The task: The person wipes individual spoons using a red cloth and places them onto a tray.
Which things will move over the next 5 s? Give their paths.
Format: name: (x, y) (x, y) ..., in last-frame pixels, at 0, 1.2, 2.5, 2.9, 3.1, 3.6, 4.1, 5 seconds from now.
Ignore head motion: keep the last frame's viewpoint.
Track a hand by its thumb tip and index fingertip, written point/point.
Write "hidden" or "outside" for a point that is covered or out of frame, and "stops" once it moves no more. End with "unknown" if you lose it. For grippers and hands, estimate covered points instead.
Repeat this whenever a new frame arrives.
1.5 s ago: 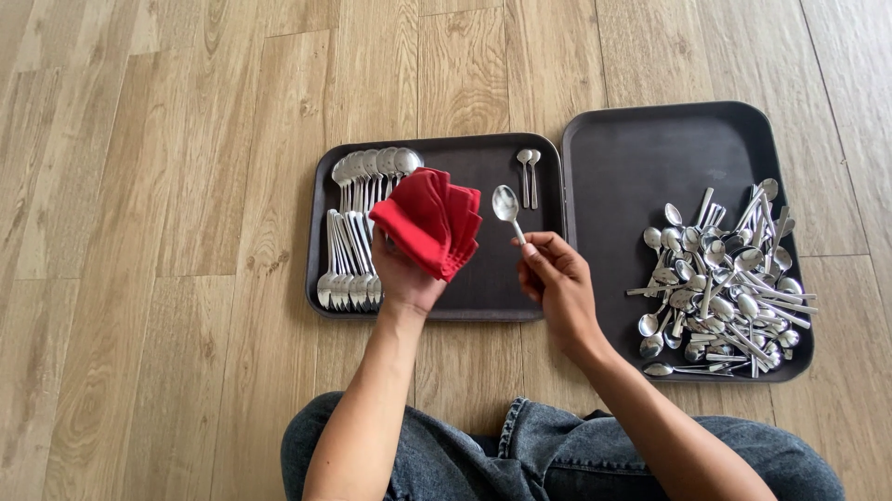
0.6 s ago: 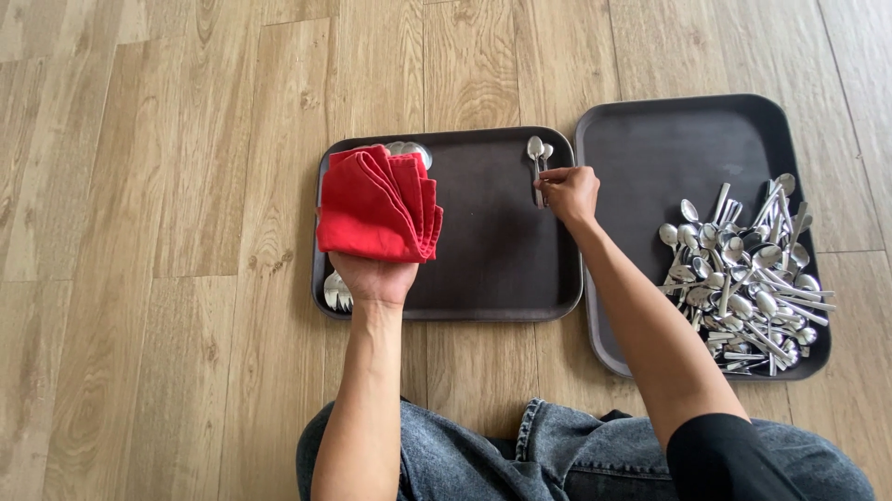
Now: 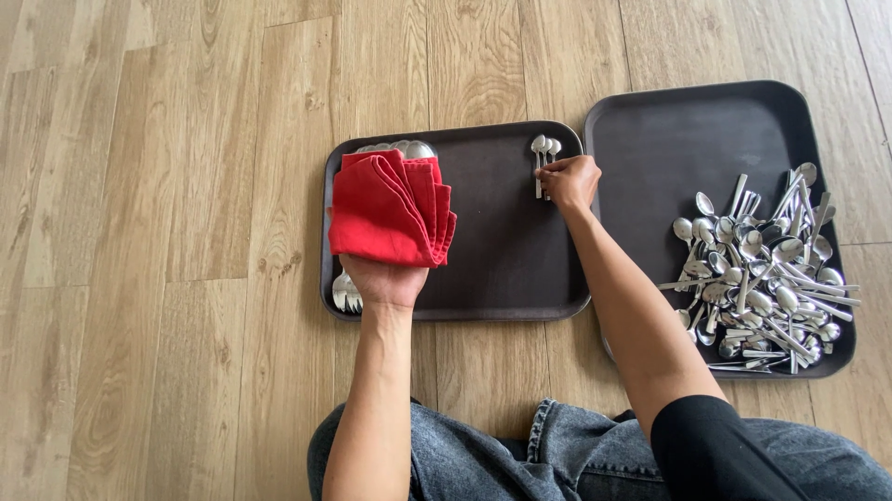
red cloth: (390, 210) (402, 213) (502, 247) (503, 232) (480, 221) (475, 228) (483, 235) (465, 224)
small metal spoon: (538, 164) (512, 163) stops
small metal spoon: (709, 214) hidden (525, 230) (514, 252) (496, 247) (494, 245) (506, 242) (483, 254)
left hand: (361, 210)/(399, 194) (359, 207)/(403, 188) (458, 206)/(504, 205) (496, 221)/(499, 231) (478, 209)/(479, 225) (474, 212)/(477, 232) (495, 239)/(482, 233) (455, 210)/(460, 219)
right hand: (543, 174)/(540, 169) (696, 217)/(692, 206) (539, 240)/(534, 237) (513, 254)/(511, 241) (510, 264)/(500, 263) (507, 265)/(495, 262) (542, 254)/(536, 256) (500, 275)/(491, 281)

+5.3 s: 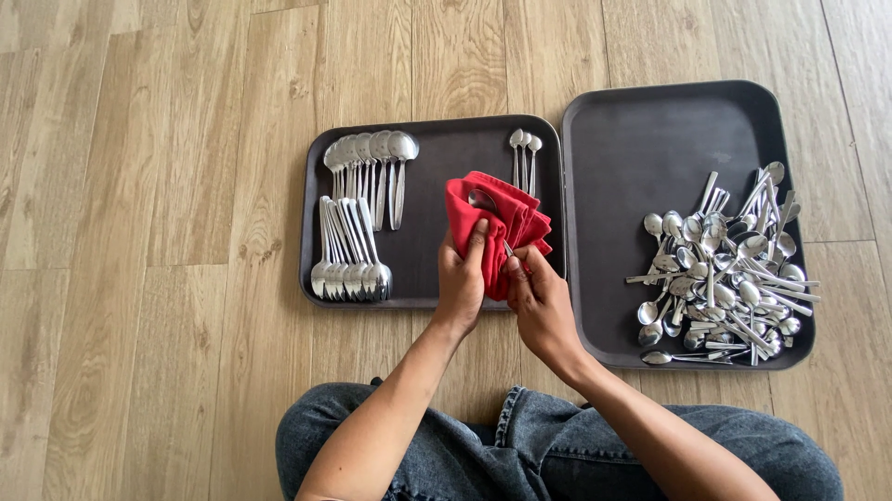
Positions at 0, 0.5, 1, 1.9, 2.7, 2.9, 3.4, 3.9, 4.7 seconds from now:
red cloth: (498, 225) (490, 224) (514, 227) (513, 232) (479, 223) (483, 226) (529, 253) (491, 242) (383, 213)
small metal spoon: (499, 237) (490, 242) (498, 225) (493, 218) (447, 178) (467, 182) (565, 219) (735, 141) (516, 227)
left hand: (488, 218)/(491, 226) (479, 213)/(485, 224) (510, 226)/(511, 245) (522, 229)/(513, 250) (481, 206)/(483, 234) (497, 221)/(493, 234) (539, 264)/(528, 266) (487, 232)/(494, 233) (330, 193)/(363, 178)
right hand: (512, 261)/(499, 274) (502, 269)/(497, 273) (518, 257)/(507, 271) (523, 251)/(512, 263) (503, 269)/(492, 286) (541, 226)/(535, 221) (545, 229)/(547, 225) (717, 157)/(694, 165) (514, 240)/(514, 228)

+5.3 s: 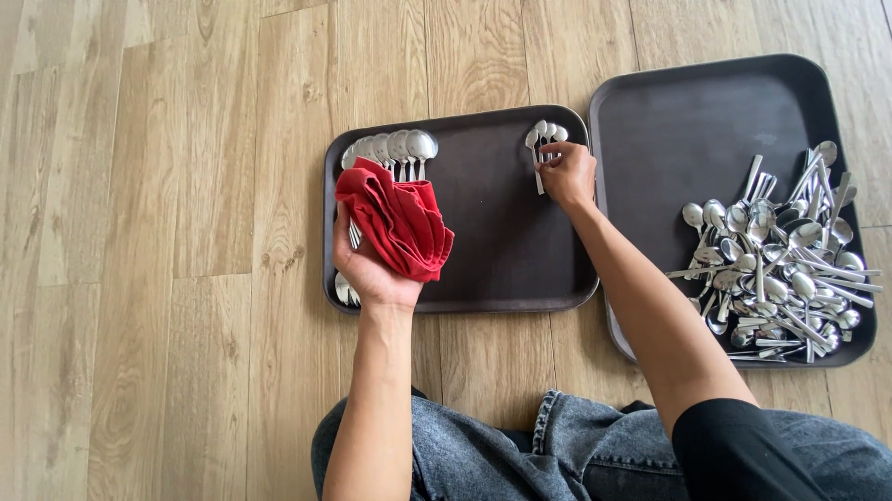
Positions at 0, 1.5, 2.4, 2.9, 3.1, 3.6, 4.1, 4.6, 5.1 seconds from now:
red cloth: (394, 221) (412, 228) (421, 226) (497, 231) (510, 236) (511, 240) (505, 230) (498, 233) (492, 231)
small metal spoon: hidden hidden (665, 215) (590, 221) (572, 221) (538, 239) (519, 249) (514, 257) (510, 257)
left hand: (343, 203)/(371, 188) (359, 213)/(396, 189) (371, 207)/(401, 189) (500, 224)/(494, 198) (488, 242)/(490, 210) (495, 254)/(499, 222) (496, 207)/(501, 228) (485, 216)/(493, 240) (487, 211)/(489, 225)
right hand: (539, 167)/(540, 151) (686, 231)/(701, 217) (657, 212)/(656, 205) (590, 250)/(576, 195) (580, 235)/(576, 221) (559, 263)/(546, 244) (535, 274)/(521, 259) (530, 279)/(515, 273) (528, 281)/(514, 273)

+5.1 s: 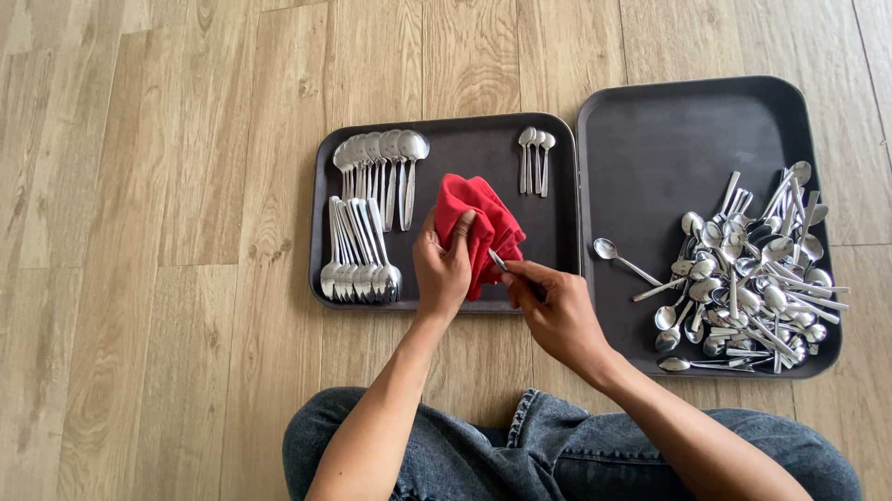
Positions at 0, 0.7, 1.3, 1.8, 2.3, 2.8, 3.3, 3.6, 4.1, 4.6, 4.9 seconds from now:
red cloth: (477, 228) (494, 230) (472, 244) (508, 234) (496, 231) (518, 242) (505, 238) (524, 264) (535, 266) stops
small metal spoon: (493, 255) (502, 252) (483, 261) (510, 234) (501, 227) (532, 216) (498, 208) (545, 233) (557, 227) (575, 216) (558, 219)
left hand: (473, 209)/(474, 223) (479, 217)/(484, 229) (449, 218)/(479, 234) (509, 225)/(505, 239) (499, 212)/(501, 237) (533, 231)/(523, 247) (517, 224)/(508, 251) (552, 257)/(532, 275) (560, 262)/(541, 281) stops
right hand: (510, 279)/(497, 271) (510, 268)/(493, 265) (497, 280)/(496, 288) (510, 260)/(501, 266) (508, 276)/(495, 278) (514, 274)/(503, 289) (560, 246)/(552, 246) (536, 240)/(530, 226) (552, 216)/(549, 207) (569, 212)/(568, 210) (542, 229)/(546, 223)

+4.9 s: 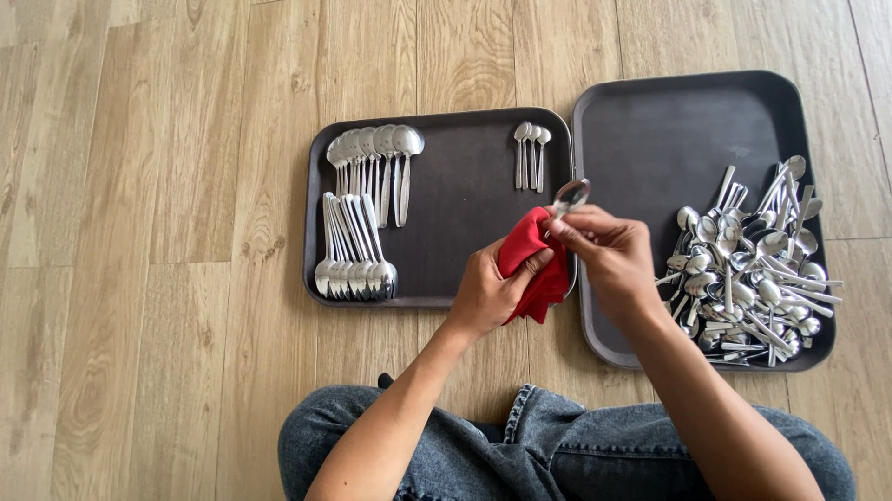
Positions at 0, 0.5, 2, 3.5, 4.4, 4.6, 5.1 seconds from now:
red cloth: (532, 263) (463, 233) (385, 214) (397, 215) (408, 215) (413, 216) (417, 222)
small metal spoon: (556, 214) (722, 136) (521, 158) (522, 147) (514, 149) (517, 161) (517, 161)
left hand: (562, 253)/(545, 274) (456, 203)/(482, 224) (339, 190)/(368, 182) (352, 189)/(381, 182) (364, 186)/(393, 179) (372, 187)/(396, 181) (373, 194)/(399, 190)
right hand: (540, 225)/(543, 218) (716, 144)/(703, 152) (524, 163)/(527, 150) (516, 171)/(511, 163) (511, 205)/(510, 170) (510, 217)/(496, 179) (579, 236)/(576, 201)

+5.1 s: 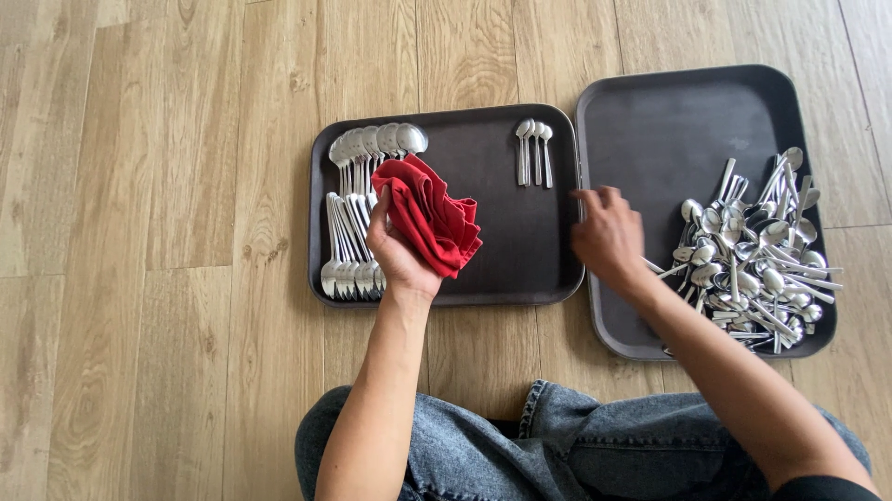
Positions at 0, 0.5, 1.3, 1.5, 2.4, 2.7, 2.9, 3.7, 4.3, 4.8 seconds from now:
red cloth: (426, 214) (453, 218) (516, 228) (532, 234) (512, 236) (514, 238) (515, 237) (529, 234) (481, 229) (503, 237)
small metal spoon: (651, 266) (630, 262) (638, 274) (654, 275) (592, 261) (600, 258) (618, 252) (615, 235) (557, 237) (576, 203)
left hand: (383, 188)/(408, 183) (413, 182)/(443, 174) (484, 232)/(501, 214) (512, 206)/(525, 218) (510, 216)/(511, 220) (516, 212)/(523, 224) (520, 223)/(512, 203) (501, 220)/(515, 226) (456, 196)/(472, 215) (489, 210)/(501, 222)
right hand: (579, 228)/(576, 194) (642, 264)/(648, 258) (568, 256)/(547, 243) (531, 266)/(522, 282) (511, 271)/(506, 292) (517, 269)/(511, 288) (530, 268)/(526, 273) (530, 254)/(536, 275) (515, 265)/(496, 294) (516, 268)/(508, 276)

